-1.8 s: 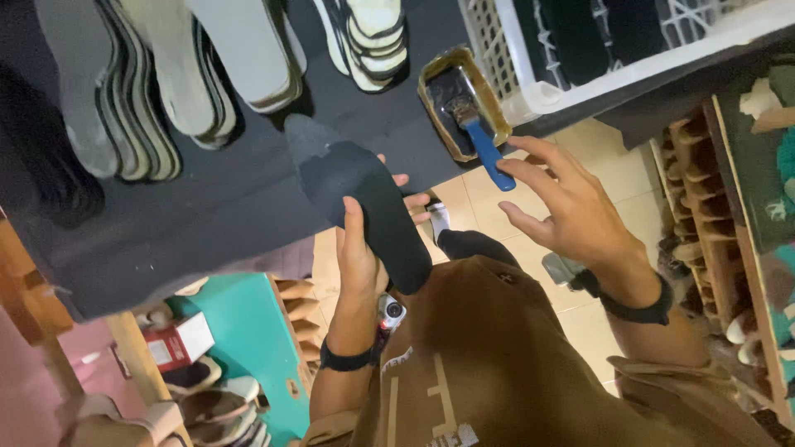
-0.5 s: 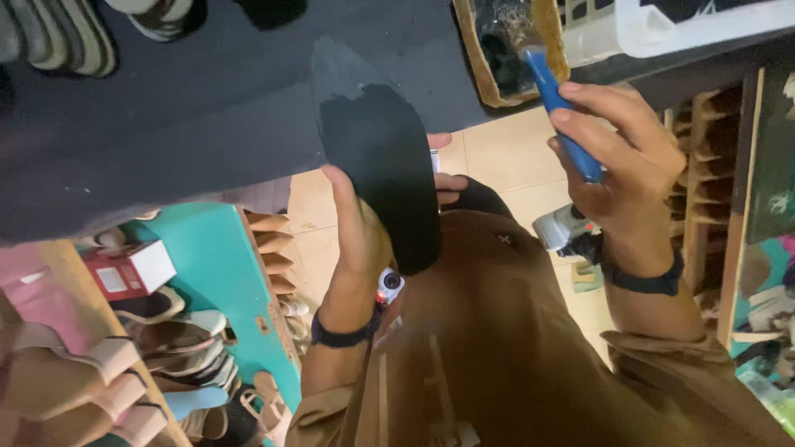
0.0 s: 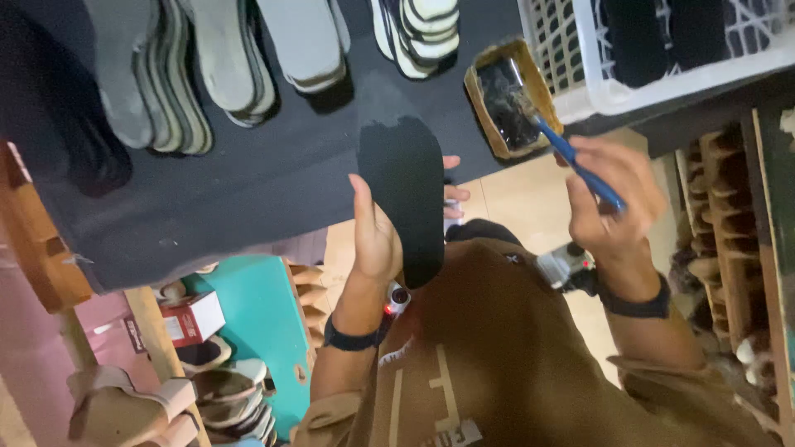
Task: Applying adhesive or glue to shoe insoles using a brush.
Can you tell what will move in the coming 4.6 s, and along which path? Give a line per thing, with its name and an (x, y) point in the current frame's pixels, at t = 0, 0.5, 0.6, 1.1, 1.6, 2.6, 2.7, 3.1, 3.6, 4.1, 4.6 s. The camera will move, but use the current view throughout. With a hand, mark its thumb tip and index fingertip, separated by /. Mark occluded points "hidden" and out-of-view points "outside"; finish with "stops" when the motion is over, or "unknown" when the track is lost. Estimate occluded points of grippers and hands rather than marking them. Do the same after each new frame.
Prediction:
blue-handled glue brush: (568, 151) (583, 196) (562, 200) (477, 198) (498, 247) (547, 192) (557, 160) (501, 230) (532, 243) (493, 200) (540, 161)
black pointed insole: (402, 180) (410, 182) (419, 189) (410, 163) (397, 155) (409, 154) (410, 150) (388, 140) (391, 123) (411, 143) (427, 160)
left hand: (349, 179)/(438, 160) (352, 162)/(447, 145) (359, 157)/(455, 143) (354, 138)/(440, 104) (323, 128)/(418, 84) (331, 115)/(438, 89) (337, 114)/(447, 96) (308, 106)/(404, 64) (306, 93)/(407, 48) (341, 102)/(437, 76) (359, 117)/(456, 99)
right hand: (573, 172)/(582, 158) (587, 215)/(603, 194) (567, 228)/(580, 205) (484, 251)/(484, 226) (520, 282)/(501, 262) (554, 254)/(542, 222) (548, 231)/(542, 199) (513, 265)/(507, 255) (534, 275)/(527, 252) (504, 246)/(495, 221) (540, 195)/(530, 166)

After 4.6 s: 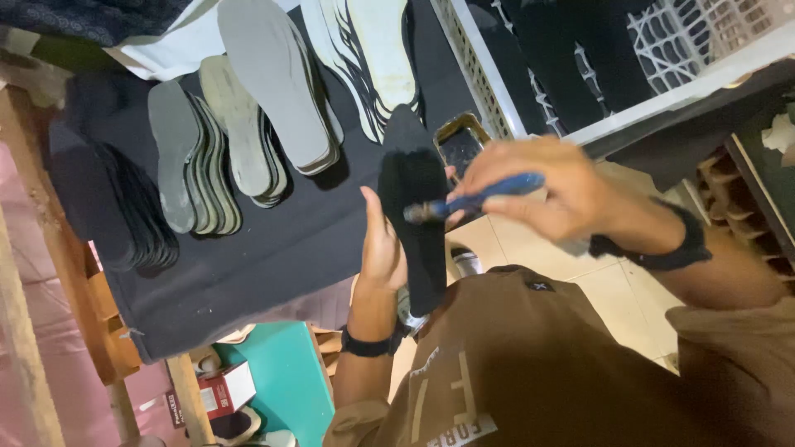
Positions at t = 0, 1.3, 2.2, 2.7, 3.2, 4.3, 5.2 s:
blue-handled glue brush: (472, 199) (450, 190) (453, 241) (440, 332) (432, 297) (477, 277) (442, 248)
black pointed insole: (415, 209) (398, 193) (389, 179) (348, 189) (340, 194) (351, 184) (383, 181)
left hand: (358, 187)/(430, 160) (362, 198)/(407, 168) (357, 193)/(406, 167) (320, 205)/(354, 170) (311, 209)/(345, 173) (322, 203)/(353, 164) (351, 199)/(392, 170)
right hand: (486, 221)/(474, 202) (462, 219)/(461, 201) (472, 245)/(459, 233) (458, 351)/(444, 337) (449, 318)/(443, 306) (492, 291)/(486, 278) (454, 265)/(448, 255)

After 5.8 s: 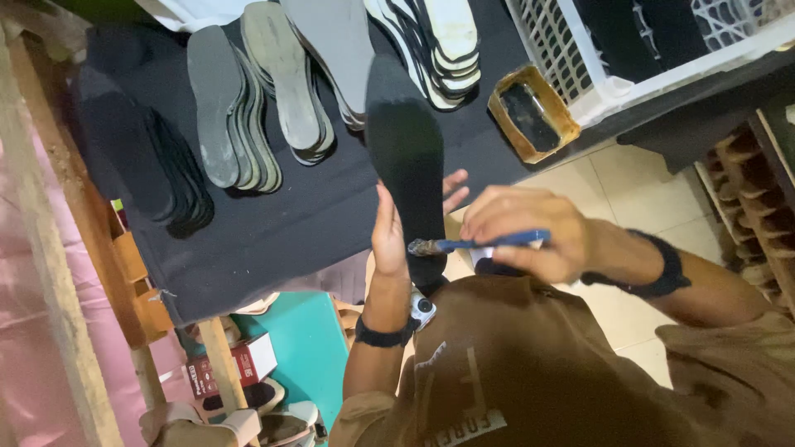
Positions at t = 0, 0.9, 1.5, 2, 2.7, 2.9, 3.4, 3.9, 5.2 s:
blue-handled glue brush: (478, 242) (366, 255) (364, 250) (398, 189) (387, 188) (369, 204) (400, 215) (421, 244) (591, 132)
black pointed insole: (407, 168) (356, 207) (337, 203) (350, 209) (356, 221) (353, 223) (349, 226) (367, 221) (466, 193)
left hand: (373, 187)/(417, 156) (295, 229)/(353, 184) (319, 214)/(335, 174) (314, 226)/(351, 176) (315, 233)/(357, 190) (312, 233)/(356, 196) (309, 232)/(358, 198) (330, 222)/(373, 196) (430, 197)/(452, 167)
right hand: (495, 258)/(483, 244) (384, 271)/(374, 258) (376, 268)/(368, 255) (404, 202)/(402, 187) (392, 198)/(393, 183) (383, 219)/(377, 203) (416, 221)/(412, 210) (427, 259)/(423, 248) (617, 181)/(630, 153)

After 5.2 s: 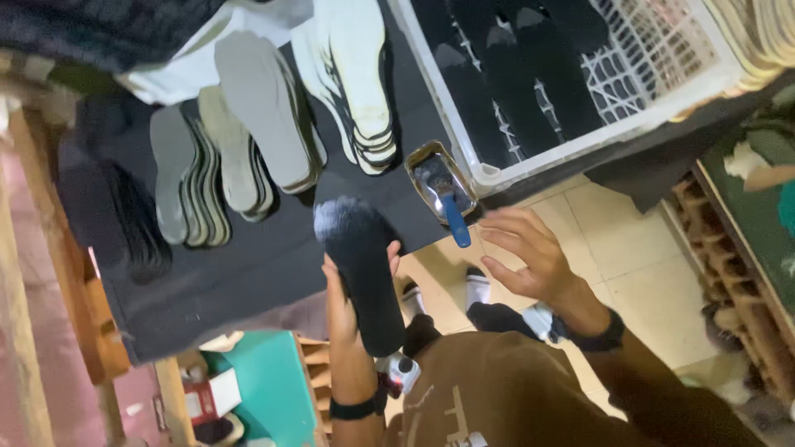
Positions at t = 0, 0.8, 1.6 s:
black pointed insole: (361, 261) (464, 225) (400, 173)
left hand: (322, 267)/(352, 236) (457, 234)/(439, 186) (388, 203)/(399, 146)
right hand: (480, 257)/(482, 234) (517, 255)/(507, 242) (464, 139)/(455, 136)

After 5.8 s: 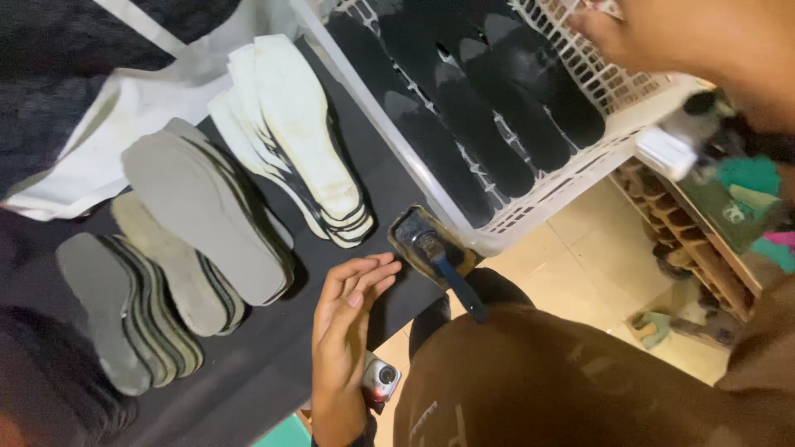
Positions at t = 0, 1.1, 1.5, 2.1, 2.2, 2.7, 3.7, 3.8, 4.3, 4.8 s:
blue-handled glue brush: (452, 276) (452, 276) (452, 276) (452, 276) (452, 276) (452, 276) (452, 276) (452, 276) (470, 282) (490, 294)
black pointed insole: (43, 385) (43, 385) (43, 385) outside outside outside (279, 386) (328, 365) (398, 335) (401, 340)
left hand: (360, 291)/(373, 264) outside outside outside outside outside (252, 435)/(296, 372) (299, 409)/(342, 352) (376, 355)/(416, 321) (379, 359)/(417, 327)
right hand: (595, 25)/(617, 15) outside outside outside/(14, 421) outside/(22, 412) outside (476, 414)/(479, 378) (512, 381)/(508, 338) (503, 321)/(481, 316) (498, 329)/(495, 324)

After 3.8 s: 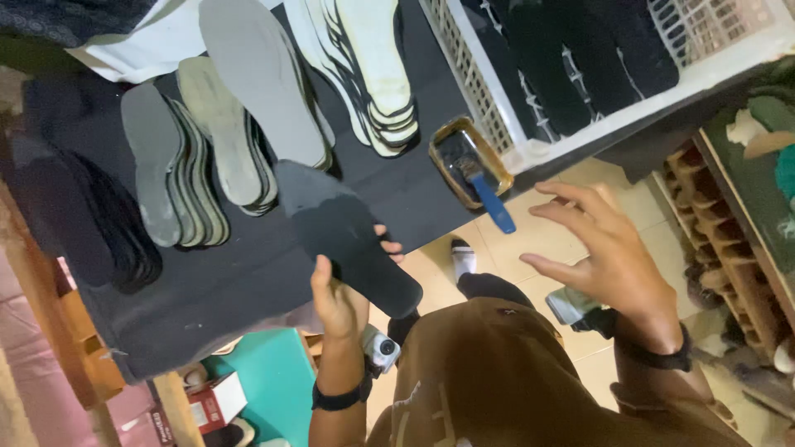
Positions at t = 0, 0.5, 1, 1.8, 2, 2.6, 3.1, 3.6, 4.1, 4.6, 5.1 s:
blue-handled glue brush: (487, 195) (493, 199) (512, 206) (536, 186) (542, 191) (564, 210) (482, 260) (500, 205) (499, 236) (481, 268) (496, 187)
black pointed insole: (347, 238) (415, 234) (417, 242) (420, 228) (425, 227) (427, 220) (411, 209) (423, 214) (416, 211) (406, 210) (433, 213)
left hand: (317, 258)/(362, 225) (394, 236)/(436, 220) (395, 245)/(436, 227) (377, 236)/(437, 210) (383, 230)/(444, 209) (387, 218)/(442, 192) (370, 210)/(425, 176) (381, 210)/(435, 187) (368, 207)/(431, 176) (360, 200)/(423, 173) (396, 199)/(450, 182)
right hand: (525, 264)/(528, 216) (522, 226)/(501, 213) (517, 225)/(516, 210) (542, 202)/(546, 192) (542, 198)/(547, 189) (578, 223)/(590, 210) (511, 285)/(508, 280) (516, 231)/(519, 218) (519, 253)/(515, 237) (508, 299)/(503, 282) (517, 198)/(518, 181)

